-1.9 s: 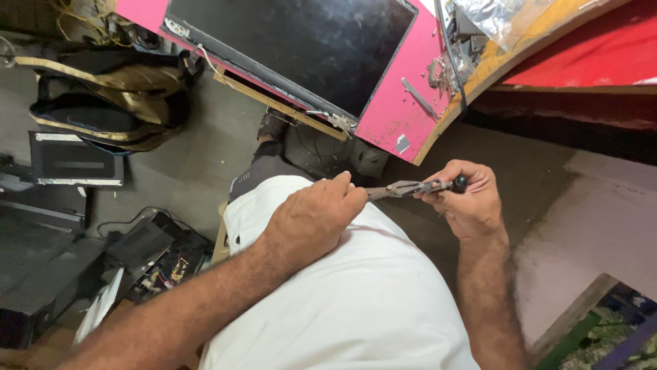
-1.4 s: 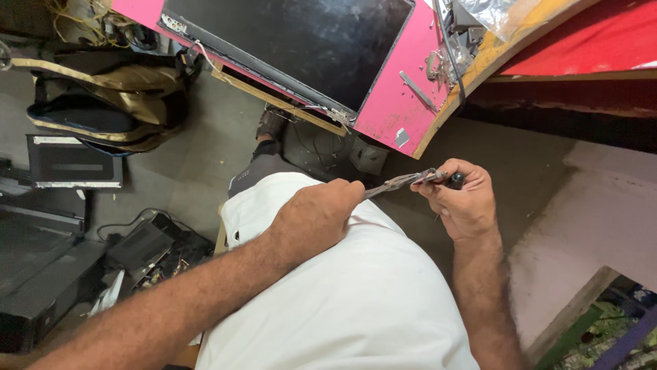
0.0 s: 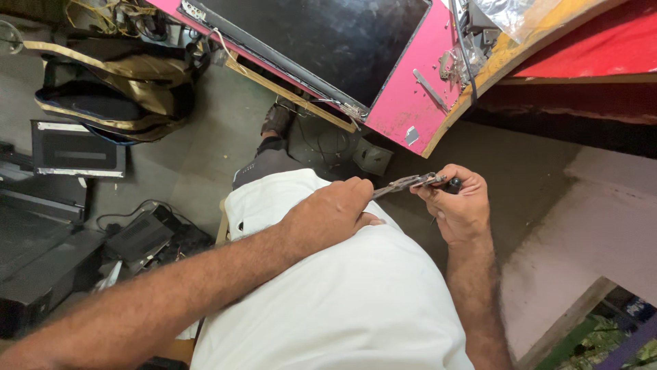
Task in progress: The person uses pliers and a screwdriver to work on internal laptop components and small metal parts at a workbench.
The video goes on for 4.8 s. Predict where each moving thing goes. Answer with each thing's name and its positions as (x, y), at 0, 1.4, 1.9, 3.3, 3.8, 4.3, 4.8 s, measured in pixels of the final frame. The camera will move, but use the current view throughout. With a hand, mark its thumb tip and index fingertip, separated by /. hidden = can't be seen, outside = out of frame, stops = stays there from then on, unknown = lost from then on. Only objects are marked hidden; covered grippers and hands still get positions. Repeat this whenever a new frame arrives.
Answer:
red-handled pliers: (388, 189) (397, 187) (400, 184) (401, 191) (409, 194) (415, 196) (416, 189)
black-handled screwdriver: (453, 185) (456, 197) (466, 206) (463, 207) (464, 208) (462, 209) (463, 203)
small metal laptop hinge: (432, 181) (434, 185) (443, 191) (443, 197) (445, 202) (446, 203) (445, 196)
left hand: (381, 223)/(361, 203) (397, 224)/(374, 202) (405, 210)/(379, 197) (379, 208)/(376, 200) (365, 208)/(381, 195) (393, 212)/(386, 201) (401, 218)/(390, 196)
right hand: (425, 189)/(438, 185) (426, 188)/(441, 192) (437, 195)/(449, 197) (438, 203)/(449, 202) (438, 207)/(449, 205) (436, 207)/(448, 206) (437, 201)/(448, 200)

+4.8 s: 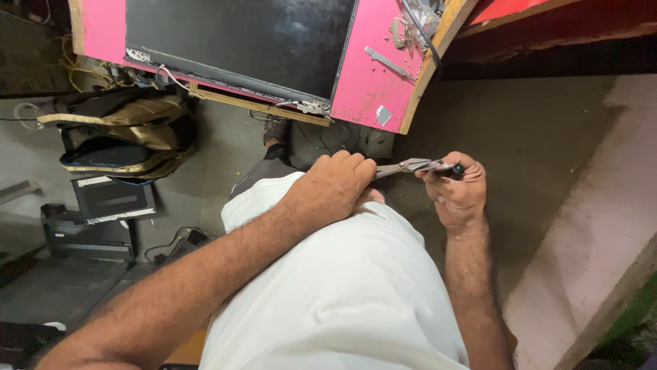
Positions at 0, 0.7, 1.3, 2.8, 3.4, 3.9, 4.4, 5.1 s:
small metal laptop hinge: (435, 168) (435, 170) (437, 171) (433, 164) (430, 168) (431, 166) (436, 163) (434, 152)
left hand: (382, 200)/(367, 181) (364, 193)/(364, 178) (362, 194)/(362, 180) (354, 199)/(359, 181) (355, 191)/(358, 181) (361, 190)/(364, 180) (371, 201)/(375, 174) (387, 194)/(370, 176)
right hand: (428, 174)/(439, 171) (428, 177)/(439, 173) (428, 177)/(439, 172) (427, 177)/(428, 177) (424, 179)/(426, 177) (425, 176)/(429, 174) (429, 172)/(432, 171) (425, 160)/(430, 162)

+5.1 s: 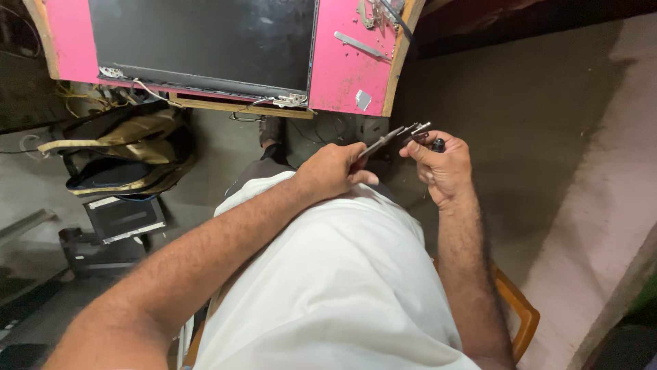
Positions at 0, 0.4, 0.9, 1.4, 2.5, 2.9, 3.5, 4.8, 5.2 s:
red-handled pliers: (376, 145) (355, 129) (351, 136) (349, 136) (322, 117) (333, 117) (355, 118) (365, 117) (357, 114)
black-handled screwdriver: (437, 146) (434, 145) (428, 132) (421, 129) (407, 96) (389, 134) (375, 148) (388, 142) (414, 104)
small metal laptop hinge: (416, 133) (410, 130) (399, 125) (392, 122) (369, 86) stops
left hand: (375, 183)/(357, 165) (356, 152)/(352, 158) (351, 160)/(345, 160) (349, 161)/(342, 161) (326, 141)/(318, 143) (339, 134)/(325, 146) (357, 125)/(348, 143) (358, 123)/(366, 130) (376, 150)/(353, 131)
right hand: (412, 142)/(417, 144) (408, 141)/(412, 144) (401, 135)/(408, 137) (394, 133)/(401, 134) (392, 93)/(389, 75) (369, 127)/(365, 127) (351, 149)/(355, 139) (367, 142)/(367, 127) (395, 100)/(401, 82)

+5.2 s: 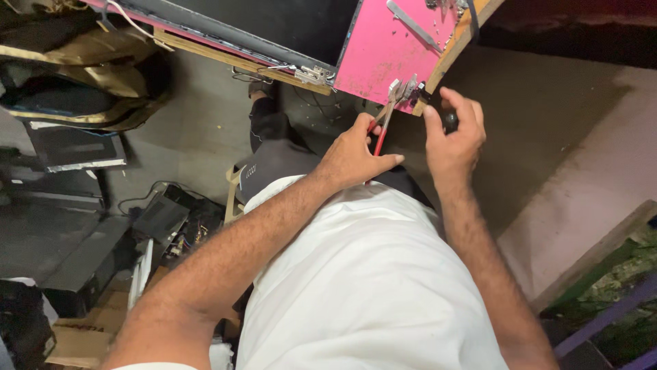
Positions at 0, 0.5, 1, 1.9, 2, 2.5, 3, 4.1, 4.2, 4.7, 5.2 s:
red-handled pliers: (385, 115) (391, 116) (389, 117) (386, 116) (386, 117) (385, 116) (385, 113) (400, 113) (396, 112) (391, 115) (398, 111)
black-handled screwdriver: (450, 121) (449, 107) (451, 105) (450, 103) (449, 103) (449, 104) (450, 103) (455, 102) (455, 101) (454, 93) (453, 94)
left hand: (400, 160)/(375, 132) (383, 156)/(374, 125) (379, 156)/(372, 123) (369, 154)/(364, 130) (368, 155)/(364, 130) (367, 149)/(364, 130) (365, 149)/(366, 130) (391, 162)/(375, 113) (393, 167)/(370, 118) (359, 162)/(374, 125) (364, 158)/(381, 120)
right hand: (430, 111)/(443, 93) (427, 94)/(438, 85) (427, 91)/(433, 92) (426, 92)/(432, 94) (425, 91)/(432, 95) (426, 94)/(433, 97) (429, 94)/(435, 97) (436, 92)/(442, 97) stops

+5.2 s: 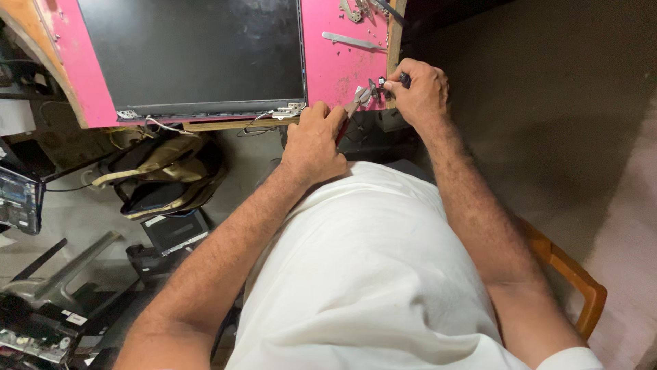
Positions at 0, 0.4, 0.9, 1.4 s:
left hand: (339, 157)/(341, 121) (335, 151)/(341, 120) (326, 144)/(333, 115) (336, 134)/(336, 105)

